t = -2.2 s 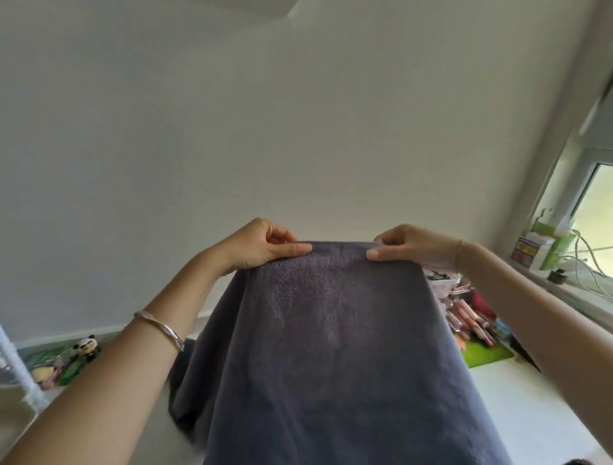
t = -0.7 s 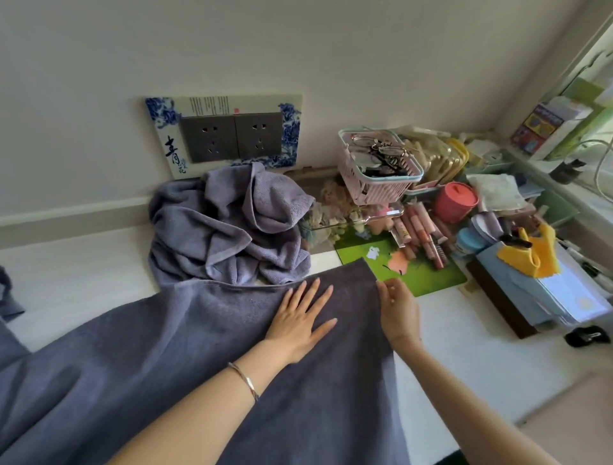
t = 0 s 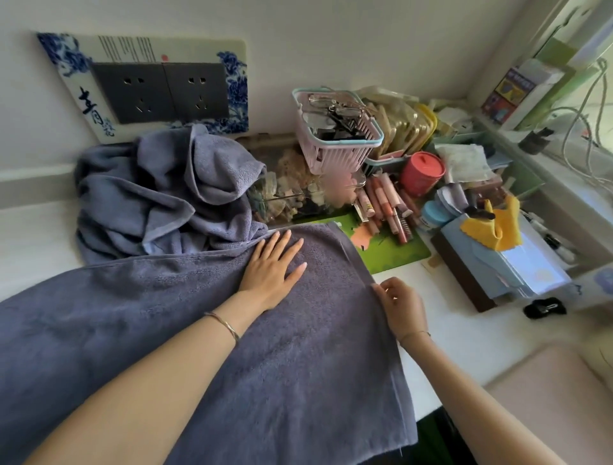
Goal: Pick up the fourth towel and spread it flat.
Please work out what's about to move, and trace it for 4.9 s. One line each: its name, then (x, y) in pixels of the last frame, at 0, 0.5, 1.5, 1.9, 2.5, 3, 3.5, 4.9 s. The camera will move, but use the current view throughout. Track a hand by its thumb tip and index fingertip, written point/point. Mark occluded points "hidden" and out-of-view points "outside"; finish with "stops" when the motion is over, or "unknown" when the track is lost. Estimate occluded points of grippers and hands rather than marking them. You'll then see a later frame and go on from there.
gray-purple bath towel: (134, 331) (93, 363) (82, 368) (63, 459) outside outside outside outside
left hand: (304, 265)/(301, 235) (271, 304)/(270, 268) outside outside outside outside outside (220, 358)/(210, 312)
right hand: (372, 283)/(378, 294) (324, 322)/(328, 285) (35, 447)/(66, 390) outside/(29, 388) outside outside outside (319, 332)/(346, 303)

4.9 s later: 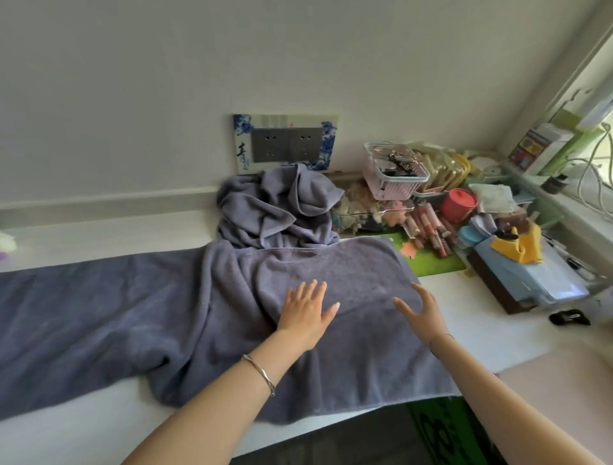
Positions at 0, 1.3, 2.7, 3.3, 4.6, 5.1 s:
gray-purple bath towel: (206, 321) (293, 314) (228, 308) (208, 334) (212, 344) (201, 314)
left hand: (335, 302)/(323, 278) (430, 292)/(406, 272) (127, 390)/(136, 361) (122, 388)/(125, 383) (81, 357)/(90, 337) (37, 330)/(20, 314)
right hand: (393, 300)/(410, 286) (462, 228)/(466, 230) (215, 385)/(219, 372) (207, 380)/(204, 369) (148, 355)/(150, 336) (144, 328)/(153, 304)

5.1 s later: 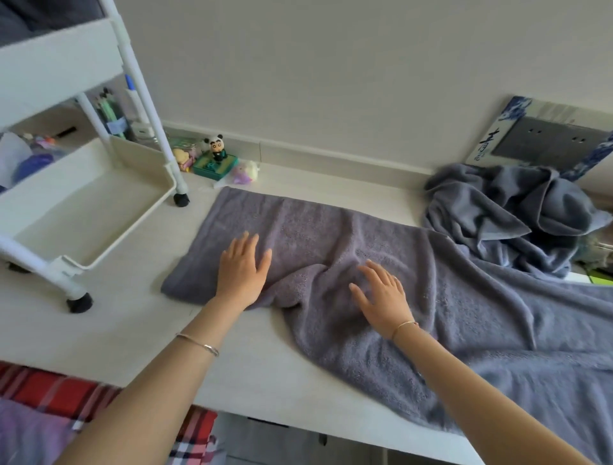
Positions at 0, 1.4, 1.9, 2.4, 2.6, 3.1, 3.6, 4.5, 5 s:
gray-purple bath towel: (412, 292) (391, 305) (395, 306) (400, 309) (412, 317) (398, 321) (401, 327) (442, 346) (466, 343)
left hand: (269, 250)/(254, 231) (216, 270)/(206, 243) (220, 266)/(198, 251) (292, 242)/(280, 225) (354, 273)/(354, 250) (362, 282)/(356, 257) (475, 351)/(449, 311) (500, 275)/(485, 253) (512, 259)/(496, 264)
right hand: (351, 283)/(356, 263) (300, 286)/(302, 264) (291, 293)/(294, 264) (337, 294)/(334, 264) (366, 289)/(365, 267) (511, 343)/(513, 316) (596, 421)/(607, 393) (597, 314)/(585, 301) (585, 282)/(580, 283)

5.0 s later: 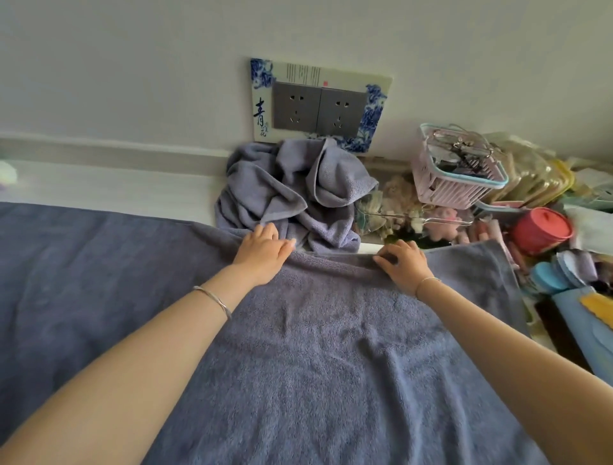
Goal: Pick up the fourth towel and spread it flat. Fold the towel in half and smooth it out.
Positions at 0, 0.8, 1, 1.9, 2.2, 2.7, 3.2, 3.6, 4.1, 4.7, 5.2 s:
gray-purple bath towel: (249, 340) (239, 330) (238, 333) (251, 347) (250, 345) (193, 378) (106, 344) (82, 339) (94, 347) (88, 346) (30, 372)
left hand: (291, 241)/(290, 248) (333, 307)/(327, 282) (340, 302)/(330, 271) (428, 380)/(414, 333) (422, 366)/(408, 331) (400, 294)/(419, 307) (120, 281)/(126, 292) (119, 322)/(122, 323) (141, 369)/(134, 376) (120, 383)/(132, 395) (48, 351)/(57, 376)
right hand: (374, 255)/(377, 256) (359, 313)/(354, 285) (422, 324)/(423, 295) (542, 403)/(573, 383) (548, 393)/(551, 386) (433, 344)/(415, 314) (307, 318)/(305, 305) (319, 321)/(329, 326) (290, 345)/(303, 325) (220, 295)/(232, 298) (167, 200)/(167, 211)

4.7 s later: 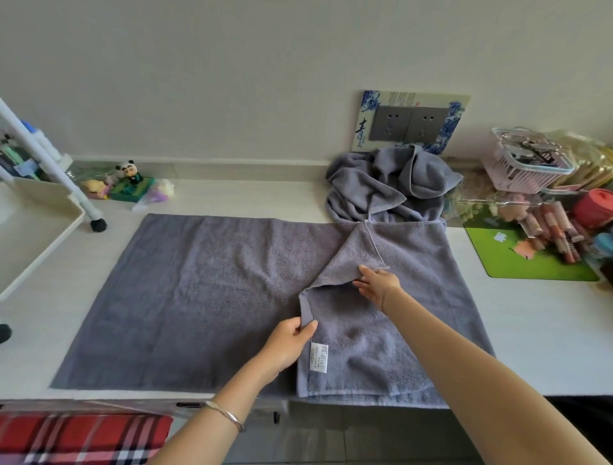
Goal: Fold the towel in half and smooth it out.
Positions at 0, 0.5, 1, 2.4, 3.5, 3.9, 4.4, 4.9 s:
gray-purple bath towel: (278, 302) (290, 302) (181, 294) (201, 301) (210, 294) (211, 302) (207, 303) (212, 305)
left hand: (316, 321)/(321, 331) (320, 282)/(329, 296) (94, 271)/(100, 288) (255, 282)/(262, 267) (314, 310)/(314, 290) (306, 339)/(309, 326) (305, 341)/(308, 329) (309, 343)/(310, 319)
right hand: (358, 265)/(362, 268) (348, 193)/(343, 201) (147, 171)/(148, 181) (330, 280)/(326, 281) (356, 314)/(348, 325) (348, 396)/(332, 388) (361, 357)/(353, 345) (388, 394)/(377, 407)

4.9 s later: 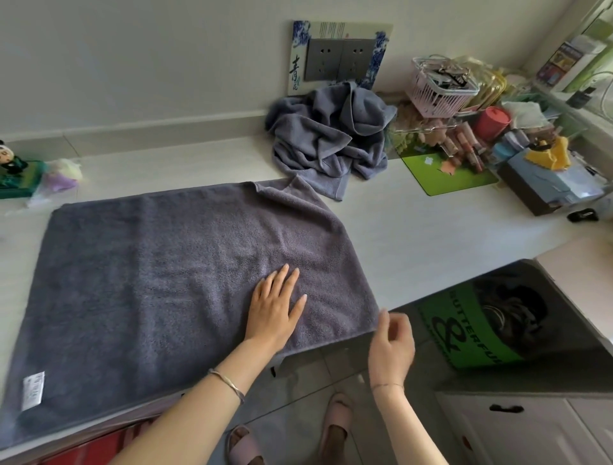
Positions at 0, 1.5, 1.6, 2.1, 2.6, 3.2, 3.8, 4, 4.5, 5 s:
gray-purple bath towel: (192, 288) (209, 252) (216, 251) (226, 258) (221, 258) (218, 249) (223, 259) (223, 259) (212, 264) (184, 258)
left hand: (304, 292)/(295, 272) (269, 198)/(252, 181) (271, 199)/(253, 181) (227, 186)/(219, 180) (206, 194)/(196, 191) (221, 186)/(208, 177) (185, 215)/(167, 200) (118, 239)/(80, 229) (79, 278)/(58, 278) (49, 231)/(36, 232)
right hand: (386, 310)/(379, 323) (288, 195)/(308, 184) (299, 176)/(318, 170) (283, 177)/(282, 169) (274, 187)/(274, 182) (266, 188)/(263, 175) (285, 200)/(293, 183) (208, 205)/(210, 189) (146, 224)/(147, 206) (121, 209)/(128, 204)

